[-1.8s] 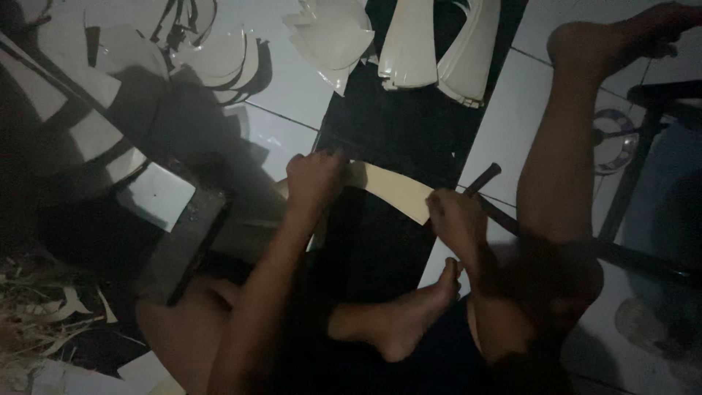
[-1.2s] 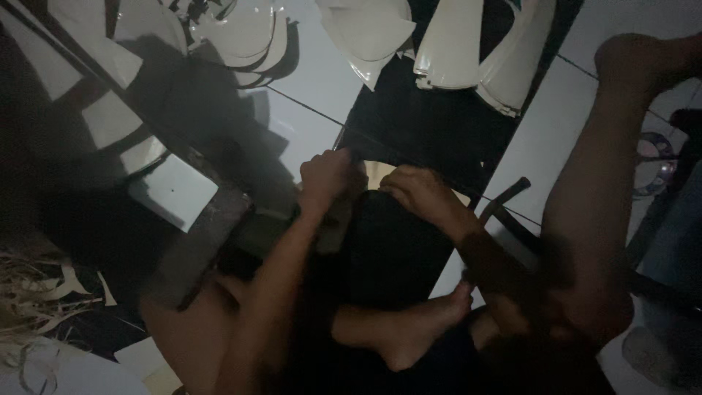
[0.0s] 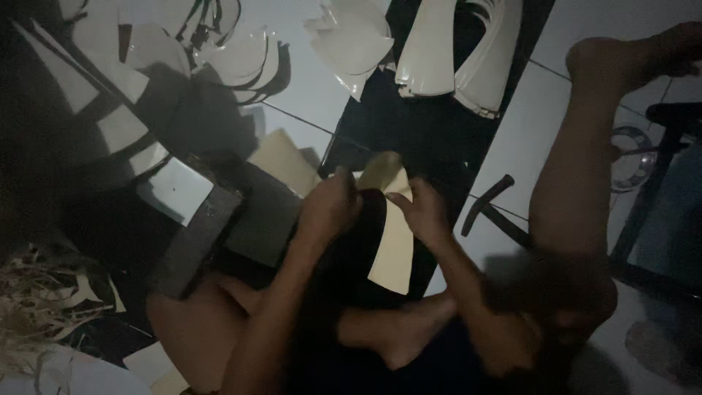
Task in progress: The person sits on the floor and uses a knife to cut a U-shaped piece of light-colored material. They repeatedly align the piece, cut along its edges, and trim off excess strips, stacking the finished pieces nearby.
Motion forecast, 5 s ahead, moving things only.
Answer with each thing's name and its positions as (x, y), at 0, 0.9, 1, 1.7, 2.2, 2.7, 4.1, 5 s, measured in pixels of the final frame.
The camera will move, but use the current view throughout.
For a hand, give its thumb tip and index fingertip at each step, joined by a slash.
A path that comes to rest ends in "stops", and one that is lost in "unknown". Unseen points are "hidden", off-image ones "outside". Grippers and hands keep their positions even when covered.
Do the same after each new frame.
U-shaped cream shoe upper: (384, 181) (380, 166) (381, 166) (382, 172) (381, 171) (380, 171) (388, 177) (393, 221)
left hand: (355, 193)/(344, 184) (373, 173)/(352, 171) (371, 169)/(352, 174) (368, 176)/(346, 177) (369, 174)/(352, 172) (367, 178)/(350, 172) (373, 183)/(354, 183) (377, 187)/(370, 185)
right hand: (387, 193)/(402, 187) (383, 184)/(381, 178) (379, 185)/(377, 179) (403, 187)/(401, 167) (399, 176)/(395, 157) (396, 172)/(392, 150) (397, 206)/(396, 193) (403, 202)/(405, 195)

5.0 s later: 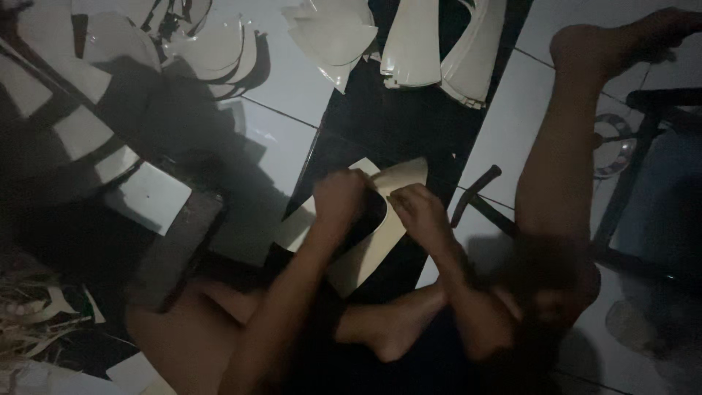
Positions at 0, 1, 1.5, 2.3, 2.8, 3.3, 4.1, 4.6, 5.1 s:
U-shaped cream shoe upper: (384, 219) (374, 213) (381, 217) (379, 214) (361, 210) (355, 216) (346, 212) (374, 196) (366, 215)
left hand: (368, 186)/(360, 184) (365, 182)/(369, 175) (373, 166)/(361, 168) (332, 169)/(328, 163) (306, 183)/(290, 175) (294, 187)/(275, 173) (288, 187)/(280, 177) (292, 194)/(286, 178) (342, 200)/(336, 168)
right hand: (394, 201)/(395, 194) (393, 207)/(392, 204) (395, 194)/(399, 189) (377, 183)/(375, 176) (369, 180)/(367, 175) (334, 185)/(322, 185) (324, 181)/(313, 184) (300, 193)/(287, 177) (368, 200)/(368, 171)

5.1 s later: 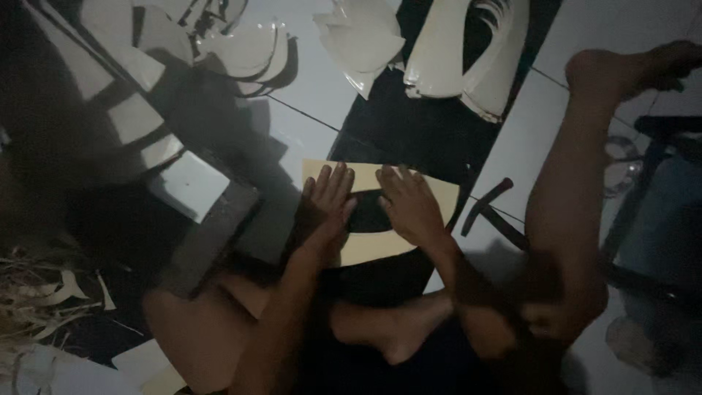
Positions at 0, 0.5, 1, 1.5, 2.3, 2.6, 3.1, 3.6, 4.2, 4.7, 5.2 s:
U-shaped cream shoe upper: (378, 214) (383, 205) (410, 218) (375, 154) (366, 143) (369, 145) (372, 143) (369, 145) (378, 165) (386, 178) (388, 191)
dark cobbler's hammer: (487, 212) (487, 212) (487, 212) (481, 204) (409, 225) (413, 166) (422, 212) (430, 199) (451, 213) (427, 195) (440, 215)
left hand: (356, 198)/(352, 166) (394, 212)/(394, 180) (338, 193)/(339, 163) (322, 199)/(313, 201) (386, 252)/(391, 230) (394, 247)/(395, 230) (394, 208)/(387, 194) (396, 204)/(386, 205) (371, 224)/(370, 223) (405, 218)/(400, 201) (382, 219)/(383, 208)
right hand: (381, 200)/(382, 171) (397, 211)/(402, 180) (456, 205)/(465, 174) (495, 237)/(484, 207) (392, 220)/(390, 209) (390, 156)/(390, 149) (408, 208)/(406, 192) (418, 201)/(417, 192) (439, 209)/(441, 197) (415, 192)/(416, 182) (421, 216)/(420, 208)

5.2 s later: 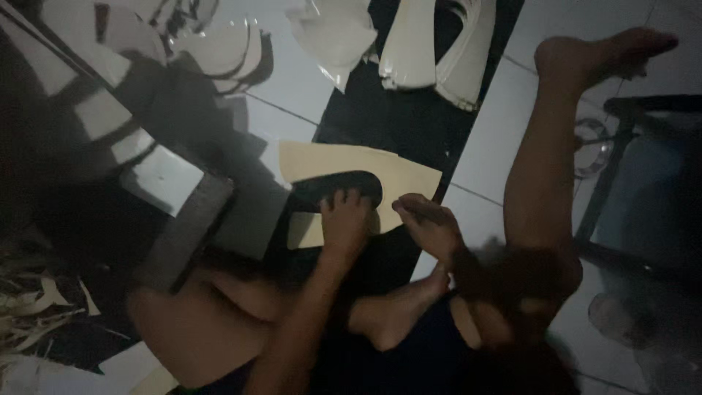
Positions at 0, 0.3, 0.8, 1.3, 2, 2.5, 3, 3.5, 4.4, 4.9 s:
U-shaped cream shoe upper: (367, 187) (359, 188) (360, 185) (351, 184) (351, 183) (352, 179) (350, 188) (351, 201) (350, 192) (351, 195)
dark cobbler's hammer: (422, 210) (398, 191) (406, 217) (375, 152) (361, 117) (377, 103) (415, 232) (394, 264) (387, 249) (375, 254)
left hand: (363, 216)/(364, 204) (382, 219)/(380, 207) (359, 215)/(354, 206) (383, 209)/(382, 183) (378, 190)/(372, 162) (391, 197)/(373, 158) (388, 228)/(375, 187) (362, 278)/(356, 244) (350, 282)/(347, 242) (341, 271)/(343, 244)
right hand: (399, 210)/(399, 203) (383, 188)/(383, 175) (387, 216)/(388, 202) (359, 156)/(358, 141) (340, 124)/(341, 114) (362, 109)/(364, 101) (397, 230)/(394, 213) (380, 261)/(378, 242) (372, 251)/(368, 230) (354, 255)/(352, 234)

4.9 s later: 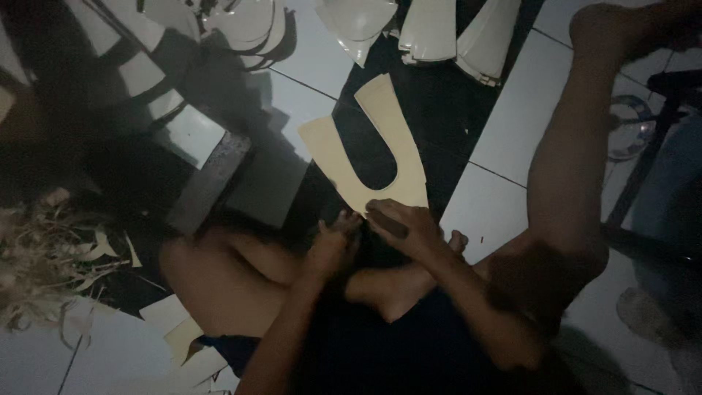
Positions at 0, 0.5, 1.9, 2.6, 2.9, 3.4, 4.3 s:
U-shaped cream shoe upper: (371, 170) (374, 175) (388, 186) (423, 147) outside outside outside
dark cobbler's hammer: (388, 223) (419, 226) (482, 190) (482, 190) (482, 190) (482, 190) (445, 162)
left hand: (357, 242)/(360, 216) (346, 220)/(350, 198) (346, 216)/(345, 207) (340, 163)/(356, 155) (355, 200)/(333, 173) (352, 181)/(330, 155) (276, 188)/(262, 143)
right hand: (368, 222)/(368, 202) (403, 222)/(404, 207) (432, 206)/(434, 185) (497, 144)/(502, 122) outside outside (414, 168)/(420, 156)

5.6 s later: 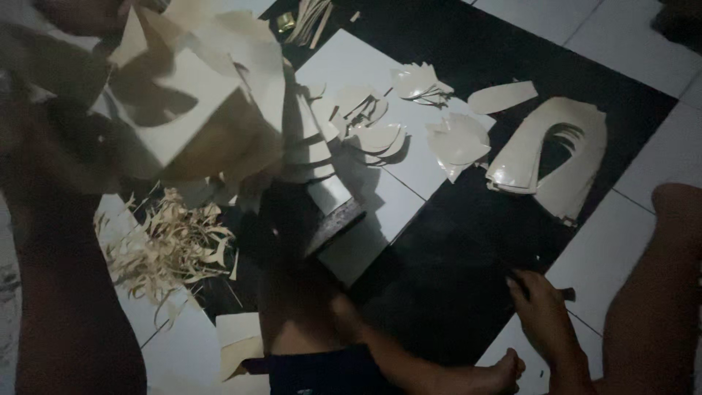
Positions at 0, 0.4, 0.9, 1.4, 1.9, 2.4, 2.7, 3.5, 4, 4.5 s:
dark cobbler's hammer: (540, 294) (532, 285) (574, 291) stops
U-shaped cream piece with tan tip: (165, 99) (179, 177) (471, 228) (479, 218) (470, 218) (448, 243) (445, 246) (445, 244) (444, 248) (458, 244)
left hand: (233, 122)/(247, 127) (333, 158)/(341, 152) (478, 222)/(476, 210) (433, 223)/(436, 217) (419, 223)/(398, 221) (443, 300)/(452, 277) (466, 289)/(461, 277) (479, 297)/(489, 287) (477, 291)/(486, 286) (493, 286)/(508, 275)
right hand: (508, 279)/(512, 270) (490, 275)/(491, 263) (553, 267)/(527, 265) (503, 272)/(538, 253) (515, 268)/(527, 258) (522, 241)/(526, 232) (498, 302)/(501, 289) (512, 305)/(501, 293) (542, 316)/(543, 301) (547, 304)/(556, 302)

